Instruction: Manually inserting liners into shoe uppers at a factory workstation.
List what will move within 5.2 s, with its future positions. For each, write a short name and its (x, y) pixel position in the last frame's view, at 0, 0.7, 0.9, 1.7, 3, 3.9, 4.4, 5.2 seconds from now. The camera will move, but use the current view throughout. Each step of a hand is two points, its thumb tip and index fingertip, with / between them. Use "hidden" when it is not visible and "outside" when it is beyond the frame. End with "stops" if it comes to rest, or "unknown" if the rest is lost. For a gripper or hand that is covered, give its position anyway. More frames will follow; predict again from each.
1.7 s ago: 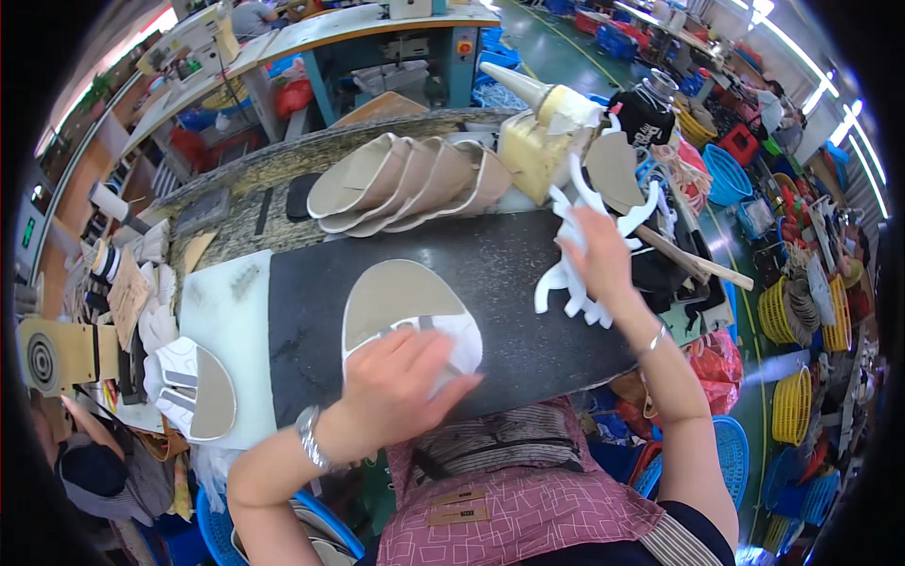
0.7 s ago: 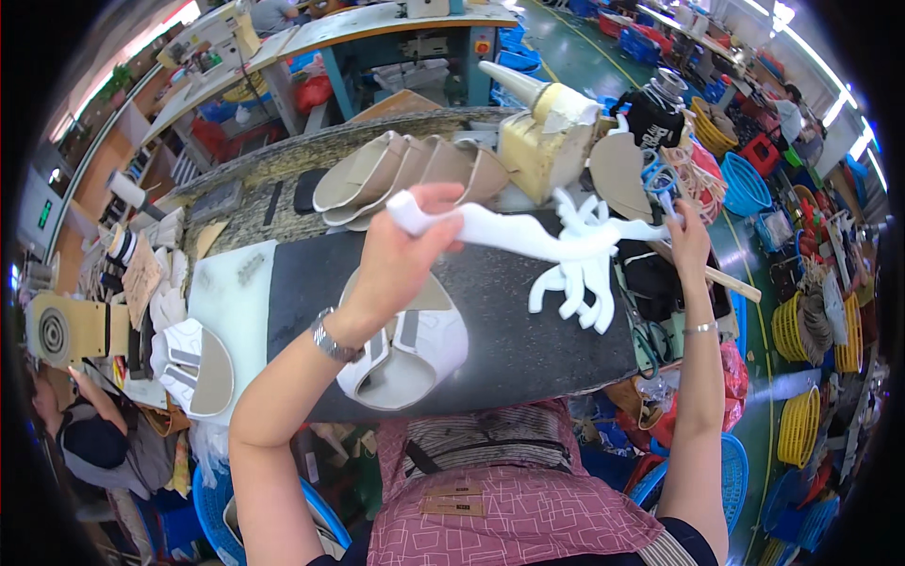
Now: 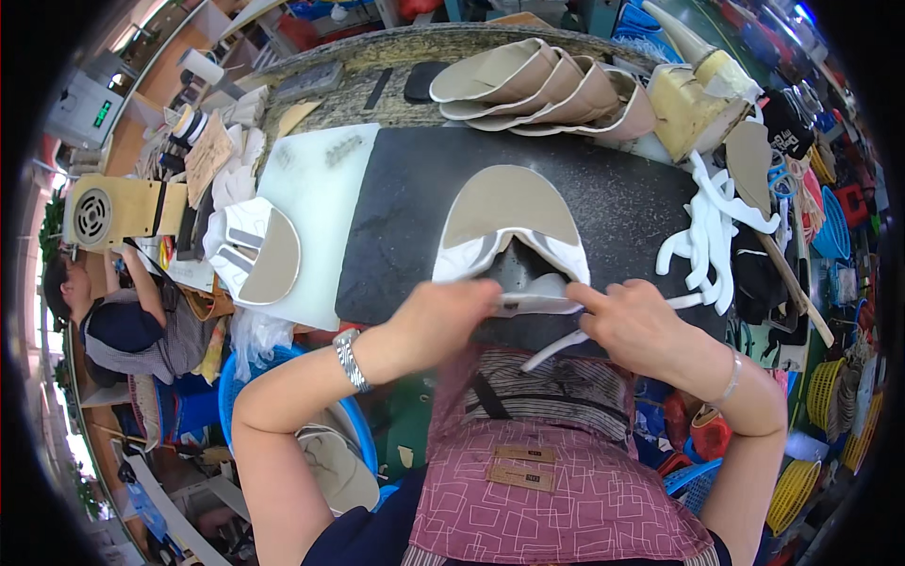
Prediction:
beige shoe upper with white lining: (512, 241) (506, 237) (502, 239) (506, 237) (500, 249) (515, 256) (508, 251) (552, 253)
white foam padding strip: (608, 323) (500, 300) (496, 302) (528, 298) (480, 310) (535, 326) (521, 333) (618, 304)
left hand: (487, 324)/(503, 302) (508, 242)/(512, 289) (506, 240)/(513, 292) (514, 304)/(525, 284) (517, 334)/(510, 325) (542, 241)/(554, 245) (477, 343)/(483, 318) (563, 328)/(570, 310)
right hand: (598, 349)/(598, 345) (525, 313)/(525, 296) (526, 304)/(528, 294) (569, 300)/(573, 298) (562, 315)/(564, 296) (553, 343)/(552, 291) (527, 346)/(531, 327) (578, 341)/(586, 335)

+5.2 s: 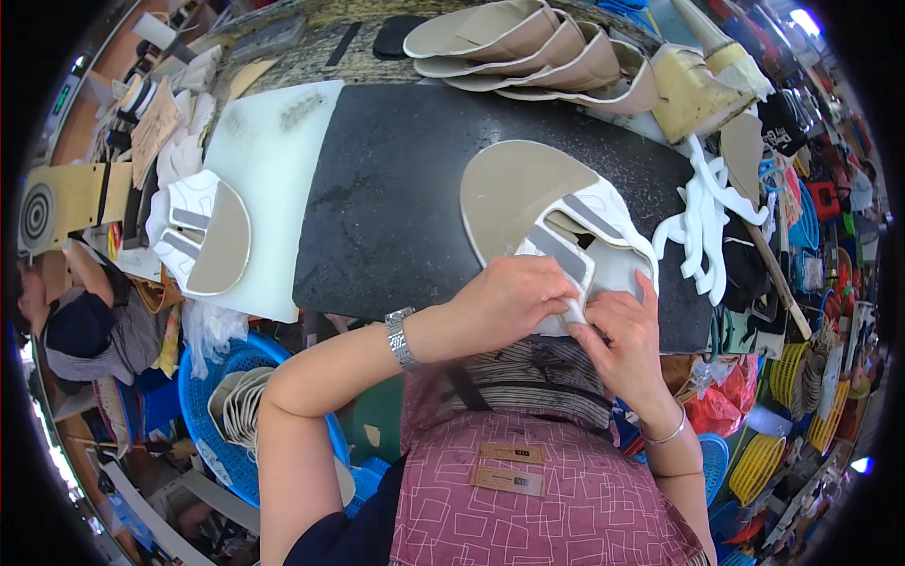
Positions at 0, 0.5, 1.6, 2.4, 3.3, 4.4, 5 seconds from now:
beige shoe upper with white lining: (554, 233) (552, 224) (466, 179) (543, 294) (574, 228) (549, 250) (493, 193)
white foam padding strip: (622, 293) (652, 241) hidden hidden hidden hidden hidden
left hand: (562, 317)/(571, 297) (577, 311)/(591, 293) (454, 226)/(504, 220) (476, 194)/(507, 189) (528, 285)/(573, 196) (544, 372)/(568, 193) (559, 317)/(555, 194)
right hand: (576, 330)/(585, 324) (594, 327)/(601, 317) (532, 219)/(530, 150) (642, 174)/(638, 175) (624, 120)/(634, 133) (527, 81)/(541, 87) (665, 148)/(667, 87)

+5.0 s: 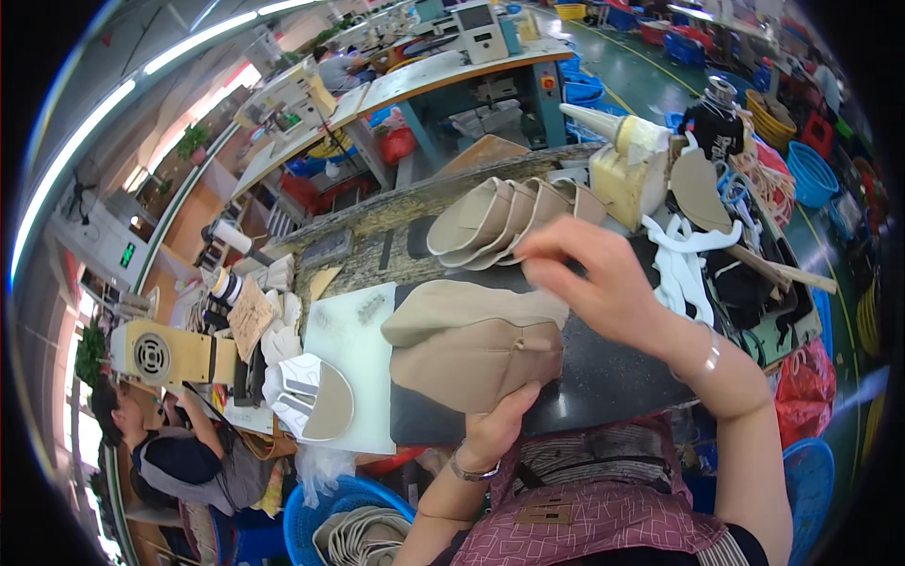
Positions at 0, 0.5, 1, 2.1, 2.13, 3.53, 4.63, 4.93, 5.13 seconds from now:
beige shoe upper with white lining: (474, 344) (479, 352) (493, 367) (545, 336) (544, 342) (473, 329) (473, 334) (468, 332) (453, 328)
left hand: (533, 397)/(509, 333) (537, 390)/(516, 338) (436, 394)/(481, 360) (515, 395)/(518, 348) (525, 396)/(519, 348) (494, 361)/(486, 323) (529, 375)/(519, 336) (520, 379)/(503, 334) (517, 382)/(493, 340)
right hand: (521, 294)/(518, 259) (529, 396)/(520, 365) (588, 445)/(575, 431) (576, 305)/(565, 288) (577, 310)/(564, 290) (546, 368)/(553, 338) (546, 349)/(546, 333) (553, 342)/(555, 325) (545, 347)/(545, 334)

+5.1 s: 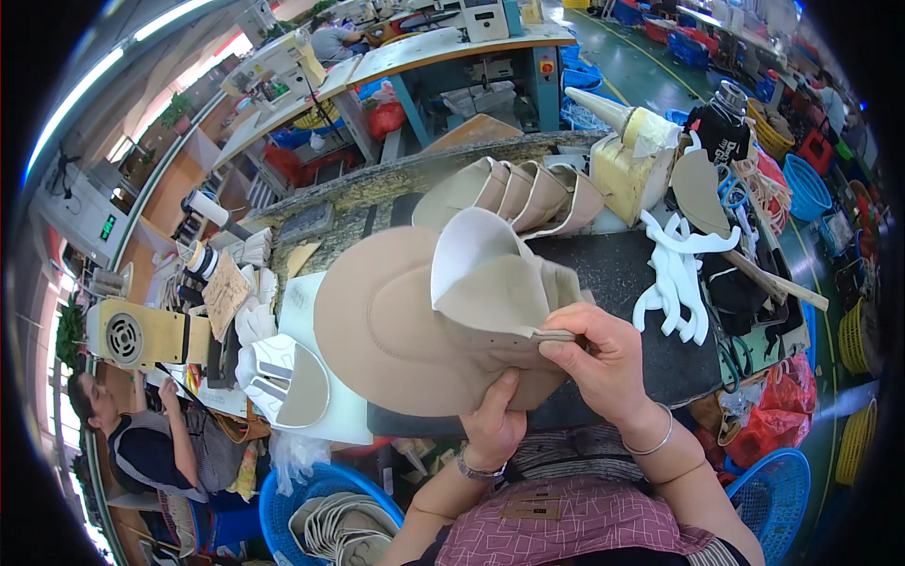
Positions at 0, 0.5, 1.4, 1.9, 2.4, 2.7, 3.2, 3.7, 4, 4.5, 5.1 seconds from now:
beige shoe upper with white lining: (445, 318) (503, 313) (550, 325) (572, 332) (580, 331) (578, 330) (582, 334) (569, 333) (566, 338) (567, 341) (569, 348)
left hand: (510, 380)/(487, 332) (486, 362)/(485, 322) (510, 346)/(508, 320) (552, 388)/(560, 353) (534, 345)/(511, 314) (562, 393)/(553, 361) (547, 407)/(544, 392) (555, 387)/(538, 350) (551, 385)/(538, 353) (537, 375)/(532, 368) (526, 372)/(525, 366)
right hand: (546, 347)/(547, 332) (568, 391)/(569, 364) (603, 338)/(559, 323) (628, 325)/(589, 311) (595, 362)/(593, 329) (590, 369)/(590, 332) (602, 366)/(589, 331) (596, 366)/(560, 345) (588, 370)/(563, 345) (557, 385)/(558, 348) (545, 405)/(540, 384)

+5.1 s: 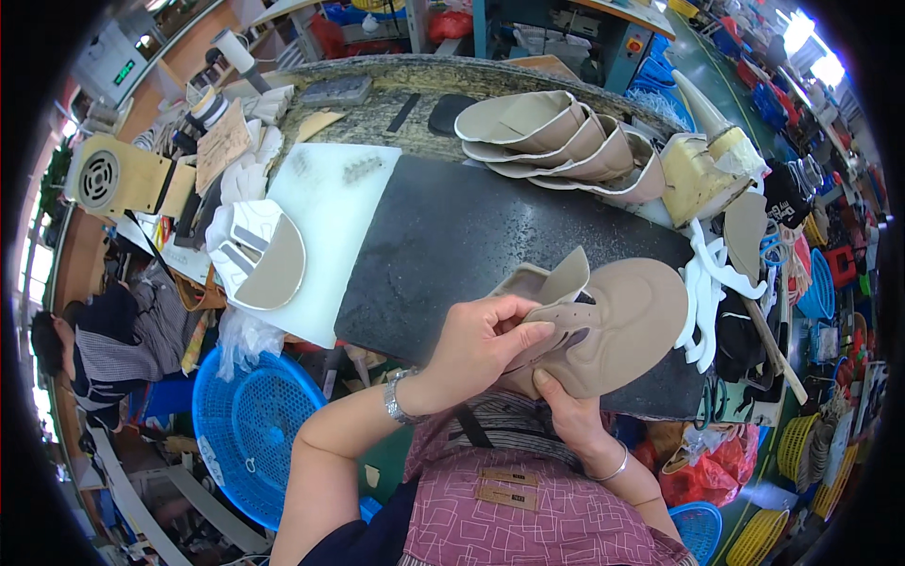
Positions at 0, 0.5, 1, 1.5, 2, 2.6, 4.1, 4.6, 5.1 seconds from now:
beige shoe upper with white lining: (594, 323) (590, 322) (572, 226) (563, 298) (621, 315) (631, 322) (599, 320) (598, 318) (603, 328)
left hand: (545, 332)/(542, 324) (521, 278)/(526, 291) (565, 345)/(588, 319) (546, 372)/(557, 341) (573, 364)/(580, 336) (569, 360)/(585, 341) (519, 351)/(518, 344) (565, 371)/(579, 326) (574, 369)/(602, 330)
right hand: (543, 373)/(543, 347) (536, 392)/(547, 341) (592, 335)/(595, 316) (589, 365)/(583, 323) (618, 377)/(616, 350) (614, 360)/(604, 332) (587, 355)/(561, 340) (606, 361)/(599, 345) (628, 357)/(616, 341)

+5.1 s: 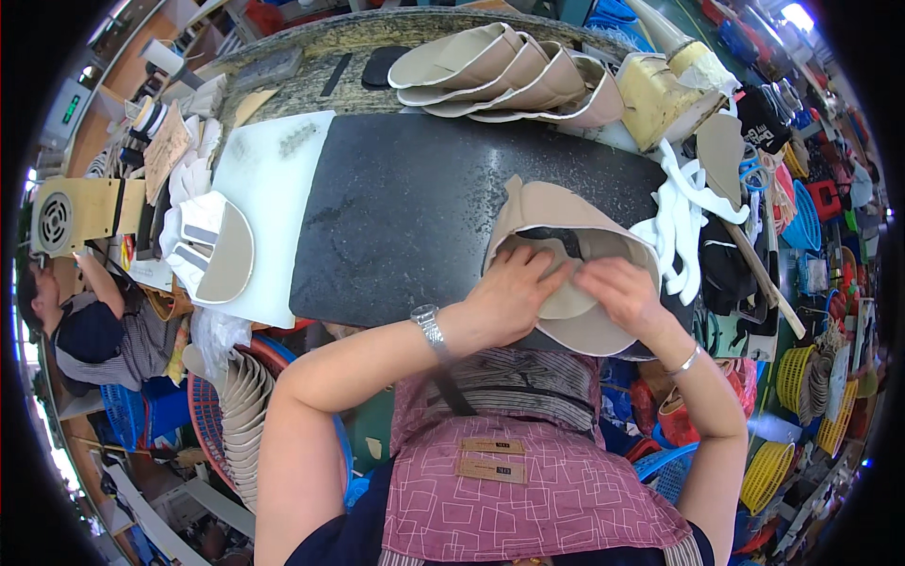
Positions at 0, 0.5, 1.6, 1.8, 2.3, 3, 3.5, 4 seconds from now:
beige shoe upper with white lining: (570, 266) (582, 284) (603, 302) (604, 304) (598, 305) (329, 93) (471, 69) (460, 48)
beige shoe upper with white lining: (212, 249) (212, 249) (212, 249) (212, 249) (212, 249) (212, 249) (211, 253) (447, 237)
left hand: (544, 314)/(568, 267) (529, 342)/(556, 291) (583, 338)/(597, 317) (591, 329)/(606, 304) (575, 320)/(589, 325) (491, 297)/(519, 279) (185, 269)/(182, 248) (453, 260)/(447, 218)
right hand: (601, 295)/(585, 279) (560, 307)/(549, 280) (622, 273)/(614, 256) (627, 334)/(627, 294) (635, 352)/(625, 345) (434, 38)/(431, 29) (547, 49)/(544, 35) (510, 178)/(506, 121)

